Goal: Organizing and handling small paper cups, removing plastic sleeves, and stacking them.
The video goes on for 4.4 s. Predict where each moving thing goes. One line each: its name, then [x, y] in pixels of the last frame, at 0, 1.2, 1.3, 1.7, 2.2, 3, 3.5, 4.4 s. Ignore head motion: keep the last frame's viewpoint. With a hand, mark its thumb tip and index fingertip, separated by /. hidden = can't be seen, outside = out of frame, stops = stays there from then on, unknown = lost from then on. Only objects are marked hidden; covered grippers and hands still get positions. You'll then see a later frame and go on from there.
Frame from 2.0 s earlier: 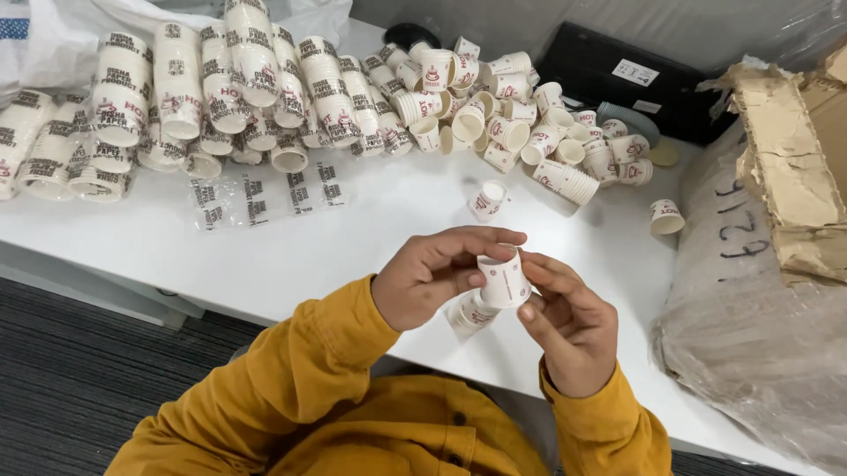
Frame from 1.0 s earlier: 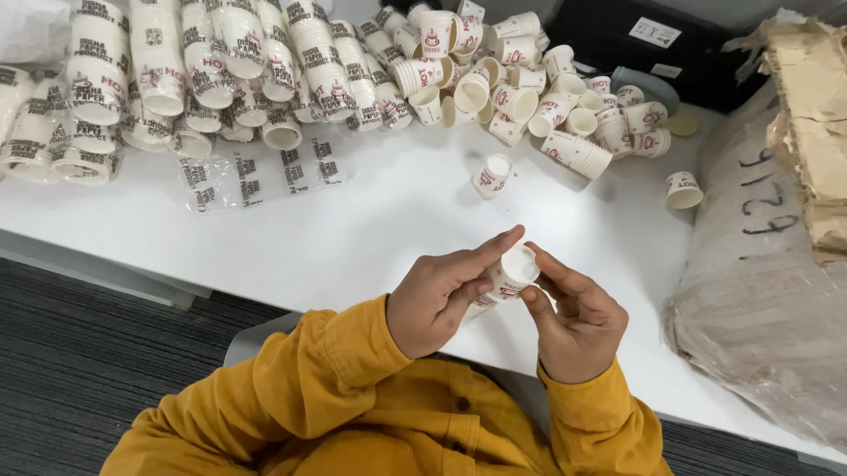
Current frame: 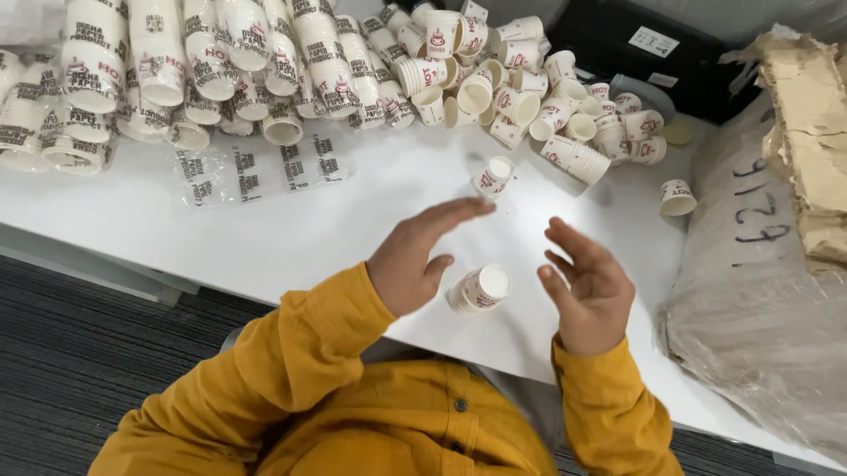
white paper cup with red print: [495, 175] [552, 235] [550, 244] [545, 257] [528, 265] [511, 272] [510, 278] [496, 293]
white paper cup with red print: hidden hidden [508, 182] [508, 182] [508, 182] [508, 182] [508, 182] [488, 185]
left hand: [447, 259]/[491, 204] [517, 235]/[525, 185] [535, 282]/[554, 224] [525, 281]/[540, 237] [500, 280]/[544, 225] [504, 289]/[520, 244] [505, 293]/[523, 252] [480, 212]/[478, 164]
right hand: [542, 269]/[562, 232] [553, 246]/[572, 211] [553, 261]/[575, 228] [549, 275]/[567, 251] [537, 285]/[556, 258] [521, 293]/[534, 254] [520, 294]/[533, 258] [481, 194]/[488, 164]

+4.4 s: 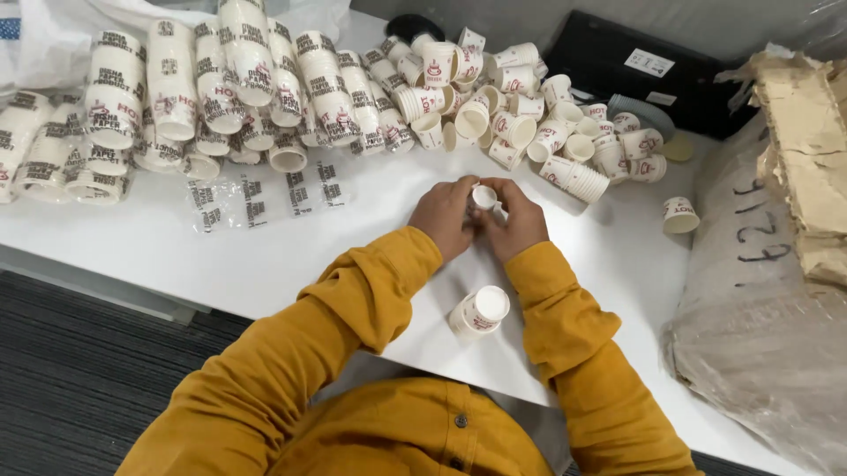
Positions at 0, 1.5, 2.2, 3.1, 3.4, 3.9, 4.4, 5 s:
white paper cup with red print: [482, 201] [495, 201] [558, 235] [512, 283] [506, 292] [493, 308] [493, 308] hidden
white paper cup with red print: hidden hidden [464, 189] [445, 187] [445, 187] [445, 187] [468, 201] [524, 284]
left hand: [476, 227]/[474, 180] [470, 196]/[471, 192] [447, 194]/[450, 181] [487, 296]/[514, 253] [482, 303]/[509, 270] [444, 258]/[470, 232] [453, 206]/[463, 185] [495, 290]/[521, 261]
right hand: [477, 209]/[484, 180] [485, 215]/[499, 184] [559, 244]/[576, 207] [530, 300]/[540, 268] [522, 308]/[528, 279] [550, 297]/[551, 276] [479, 214]/[477, 186] [532, 307]/[544, 266]

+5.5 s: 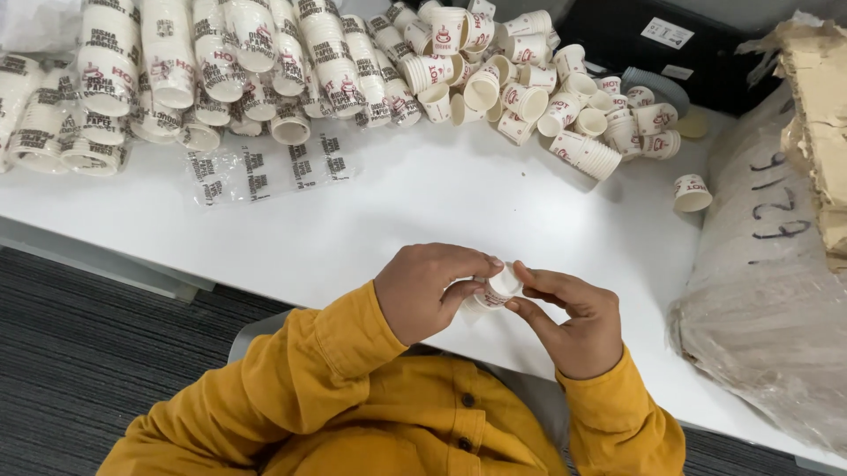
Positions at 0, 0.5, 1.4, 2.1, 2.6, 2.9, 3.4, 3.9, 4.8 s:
white paper cup with red print: [500, 282] [482, 291] [482, 291] [482, 291] [482, 291] [482, 291] hidden hidden hidden
short stack of nested paper cups: [585, 155] [585, 155] [516, 187] [528, 176] [526, 178] [526, 178] [526, 178] [526, 178] [497, 193]
white paper cup with red print: hidden hidden hidden [493, 150] [486, 164] [502, 227] [504, 271] [495, 281] [471, 288]
left hand: [476, 283]/[494, 269] [460, 221]/[474, 191] [497, 218]/[502, 172] [482, 159]/[484, 123] [469, 166]/[484, 132] [486, 218]/[519, 202] [484, 281]/[496, 245] [472, 288]/[496, 270] [495, 214]/[480, 153]
right hand: [511, 304]/[518, 268] [576, 212]/[594, 176] [508, 211]/[518, 166] [514, 190]/[534, 157] [556, 175]/[572, 151] [529, 236]/[541, 184] [519, 287]/[524, 252] [505, 299]/[508, 272] [499, 185]/[514, 155]

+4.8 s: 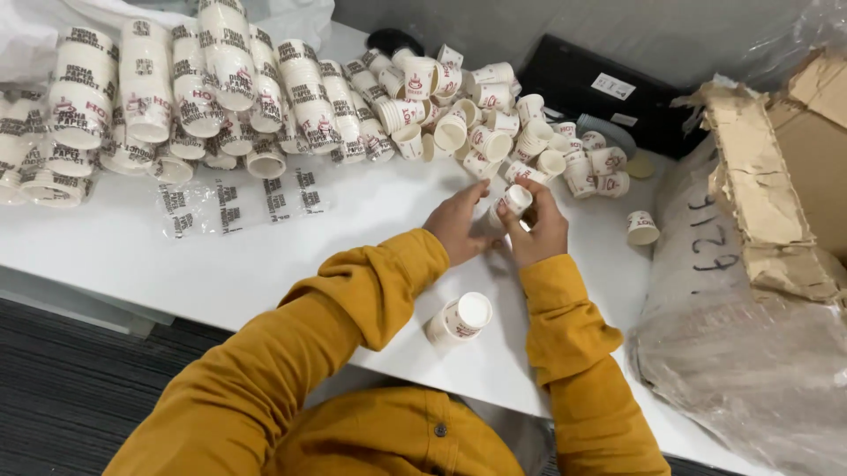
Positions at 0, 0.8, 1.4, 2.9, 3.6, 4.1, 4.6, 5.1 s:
short stack of nested paper cups: [502, 216] [482, 198] [500, 207] [500, 207] [500, 207] [505, 208] [501, 213] [497, 212]
white paper cup with red print: [512, 204] [539, 201] [516, 294] [509, 307] [498, 308] stops
white paper cup with red print: hidden hidden hidden hidden hidden [510, 198] [525, 190] [519, 189]
left hand: [497, 236]/[488, 174] [488, 222]/[478, 155] [505, 321]/[522, 280] [492, 315]/[522, 281] [460, 310]/[496, 269] [503, 223]/[501, 188] [515, 228]/[510, 174] [515, 210]/[509, 180]
right hand: [503, 207]/[521, 179] [542, 208]/[554, 168] [513, 315]/[530, 257] [514, 325]/[534, 288] [507, 338]/[529, 276] [502, 215]/[518, 190] [524, 203]/[534, 179] [509, 205]/[527, 178]

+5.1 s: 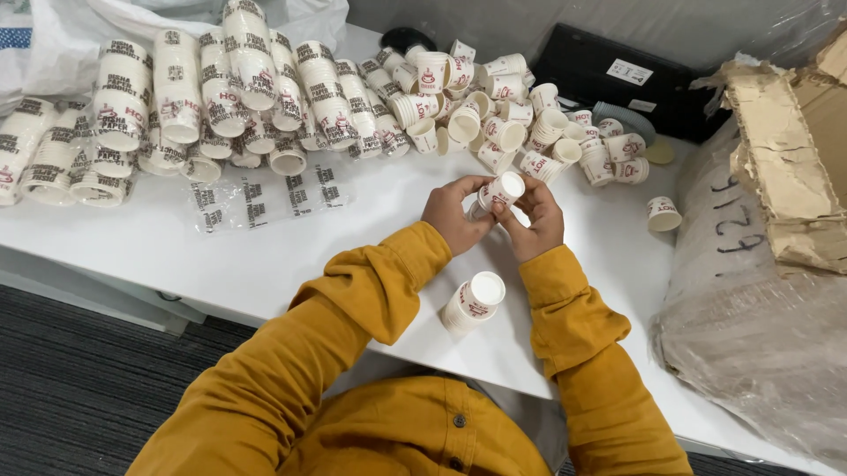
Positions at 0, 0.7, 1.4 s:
white paper cup with red print: [502, 192] [511, 197] [578, 196]
left hand: [499, 212]/[492, 184] [491, 205]/[497, 205] [419, 188]/[425, 202]
right hand: [494, 208]/[509, 180] [510, 210]/[533, 176] [577, 205]/[603, 178]

